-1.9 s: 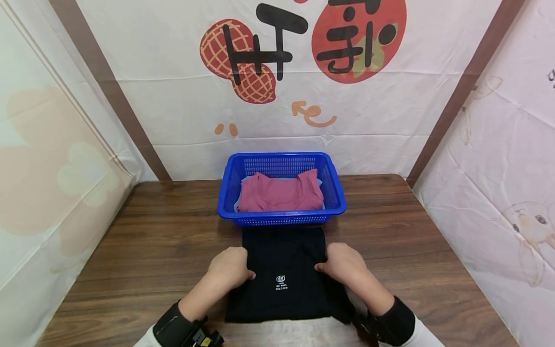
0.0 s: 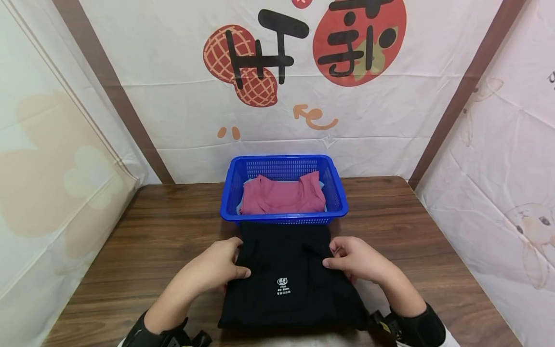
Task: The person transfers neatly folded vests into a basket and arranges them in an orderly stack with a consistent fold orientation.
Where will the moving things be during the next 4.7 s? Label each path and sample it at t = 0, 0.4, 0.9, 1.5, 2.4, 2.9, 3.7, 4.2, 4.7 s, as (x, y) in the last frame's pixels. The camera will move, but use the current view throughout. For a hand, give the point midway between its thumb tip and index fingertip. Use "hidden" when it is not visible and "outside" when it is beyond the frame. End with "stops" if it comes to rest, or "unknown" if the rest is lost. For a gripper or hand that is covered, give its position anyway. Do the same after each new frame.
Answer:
folded black vest with white logo: (287, 274) (288, 271) (290, 262) (291, 241) (289, 216) (288, 208) (287, 196) (286, 191) (286, 187)
left hand: (236, 256) (235, 255) (235, 245) (238, 225) (239, 203) (238, 196) (239, 184) (239, 180) (239, 177)
right hand: (317, 260) (320, 257) (321, 248) (320, 228) (316, 205) (313, 196) (311, 185) (309, 181) (307, 178)

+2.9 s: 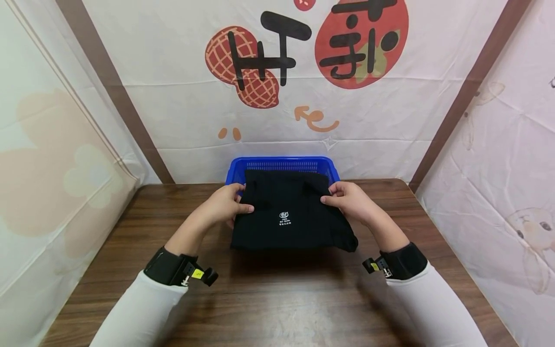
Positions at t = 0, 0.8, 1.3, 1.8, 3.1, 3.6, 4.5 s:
folded black vest with white logo: (289, 209) (288, 198) (286, 193) stops
left hand: (239, 197) (239, 186) (239, 181) (239, 178) (239, 176) (241, 177) (243, 179)
right hand: (314, 198) (311, 187) (310, 183) (308, 180) (304, 178) stops

